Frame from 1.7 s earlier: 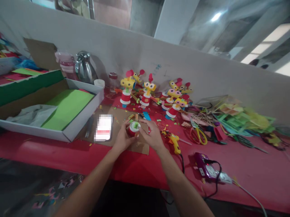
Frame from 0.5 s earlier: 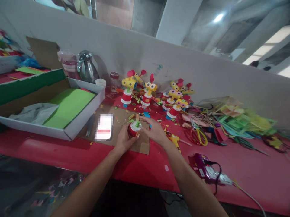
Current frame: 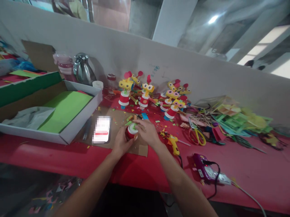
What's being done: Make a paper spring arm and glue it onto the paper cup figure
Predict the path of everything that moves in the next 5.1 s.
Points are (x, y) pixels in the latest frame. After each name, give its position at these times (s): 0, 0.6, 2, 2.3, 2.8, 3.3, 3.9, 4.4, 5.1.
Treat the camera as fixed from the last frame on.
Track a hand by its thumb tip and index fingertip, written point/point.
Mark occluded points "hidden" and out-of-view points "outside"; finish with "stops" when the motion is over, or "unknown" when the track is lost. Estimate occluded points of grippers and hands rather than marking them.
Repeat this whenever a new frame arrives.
green paper spring: (133, 127) (127, 121) stops
small orange paper piece: hidden hidden (133, 128) (133, 127) (133, 128) (132, 127) (118, 125) (121, 129) hidden
yellow hot glue gun: (173, 142) (173, 142) (173, 142) (173, 142) (173, 142) (173, 142) (175, 140) (157, 127) (149, 125)
left hand: (136, 136)/(132, 125) (134, 137)/(129, 126) (135, 136)/(131, 125) (135, 136)/(131, 125) (135, 137)/(129, 125) (131, 130)/(129, 122) (125, 122)/(125, 117) (132, 134)/(127, 124) (135, 135)/(129, 124)
right hand: (139, 123)/(135, 118) (139, 126)/(136, 124) (135, 126)/(133, 124) (138, 127)/(135, 121) (158, 136)/(154, 133) (172, 143)/(176, 140) (172, 142)/(174, 143) (156, 130)/(157, 130) (148, 128)/(150, 127)

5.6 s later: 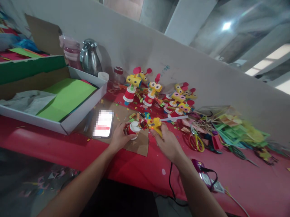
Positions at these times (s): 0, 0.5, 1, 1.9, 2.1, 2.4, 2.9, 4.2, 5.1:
small orange paper piece: hidden hidden hidden (128, 131) (130, 133) (138, 140) (141, 124) (138, 124) (138, 124)
yellow hot glue gun: (155, 124) (156, 124) (155, 123) (173, 139) (175, 141) stops
left hand: (137, 133)/(133, 122) (137, 133)/(133, 122) (137, 133)/(132, 122) (134, 131)/(131, 122) (133, 133)/(131, 123) (140, 141)/(135, 125) (139, 133)/(136, 118) stops
right hand: (154, 128)/(156, 126) (154, 128)/(156, 126) (153, 126)/(155, 124) (175, 136)/(174, 143) (172, 137)/(172, 136) (142, 141)/(139, 134) (144, 123)/(143, 119) (143, 122)/(139, 119) (144, 122)/(138, 119)

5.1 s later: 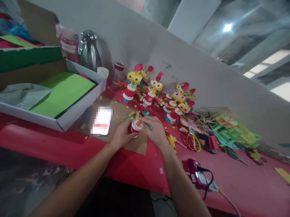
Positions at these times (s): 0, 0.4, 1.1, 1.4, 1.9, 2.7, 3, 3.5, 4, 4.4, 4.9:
small orange paper piece: (138, 123) (138, 124) (137, 121) (134, 116) (132, 116) (138, 123) stops
right hand: (144, 121)/(138, 117) (141, 122)/(136, 120) (153, 122)/(149, 118) (150, 127)/(148, 122) (133, 135)/(143, 124) (146, 123)/(143, 119) (142, 123)/(137, 117) (143, 124)/(137, 120) stops

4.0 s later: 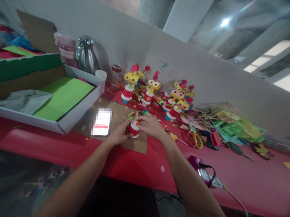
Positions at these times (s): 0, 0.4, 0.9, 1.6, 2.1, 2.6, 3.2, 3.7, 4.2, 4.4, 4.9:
left hand: (134, 133)/(138, 119) (133, 132)/(137, 119) (134, 132)/(137, 119) (135, 133)/(137, 117) (133, 132)/(134, 116) (118, 133)/(120, 132) (119, 136)/(120, 131) (120, 143)/(129, 136) (124, 119)/(126, 120) (129, 118)/(130, 118) (128, 118)/(127, 117)
right hand: (140, 123)/(136, 120) (140, 124)/(136, 121) (141, 122)/(136, 119) (145, 122)/(141, 115) (146, 137)/(143, 131) (148, 138)/(145, 134) stops

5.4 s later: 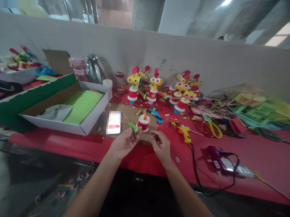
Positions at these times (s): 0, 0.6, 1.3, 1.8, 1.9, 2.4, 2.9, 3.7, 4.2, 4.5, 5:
green paper spring: (133, 127) (144, 139) (146, 146) (143, 142) (143, 140) (137, 140) (132, 140) (131, 141) (132, 141) (131, 136) (130, 114)
yellow hot glue gun: (184, 131) (184, 131) (184, 131) (183, 131) (184, 129) (177, 133) (174, 146) (169, 149) (170, 148) (181, 137) (181, 130)
left hand: (134, 127)/(136, 126) (146, 143)/(144, 132) (150, 148)/(148, 140) (145, 143)/(142, 136) (143, 141)/(141, 136) (140, 140)/(139, 133) (136, 139)/(135, 133) (136, 139)/(135, 134) (136, 140)/(135, 135) (135, 134)/(132, 129) (134, 114)/(135, 112)
right hand: (153, 135)/(151, 131) (149, 141)/(148, 135) (151, 147)/(150, 140) (180, 133)/(182, 128) (185, 132)/(188, 130) (174, 141)/(175, 136) (167, 150)/(166, 144) (165, 154)/(161, 155) (165, 154)/(161, 150) (176, 139)/(176, 143) (162, 125)/(167, 119)

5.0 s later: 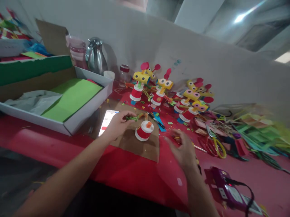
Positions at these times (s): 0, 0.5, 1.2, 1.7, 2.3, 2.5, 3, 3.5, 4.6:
green paper spring: (131, 118) (135, 122) (136, 124) (136, 122) (136, 123) (136, 123) (137, 123) (137, 123) (137, 121)
left hand: (136, 119)/(137, 115) (138, 124)/(142, 121) (139, 124)/(143, 122) (141, 125)/(143, 114) (138, 123)/(140, 120) (140, 123)/(142, 121) (141, 123)/(143, 121) (141, 123)/(144, 121) (141, 122)/(144, 119)
right hand: (167, 137)/(172, 130) (144, 133)/(150, 120) (143, 133)/(150, 120) (144, 132)/(150, 120) (144, 132)/(150, 120) (144, 132)/(150, 120) (144, 132)/(150, 120) (144, 132)/(150, 119) (144, 129)/(150, 117)

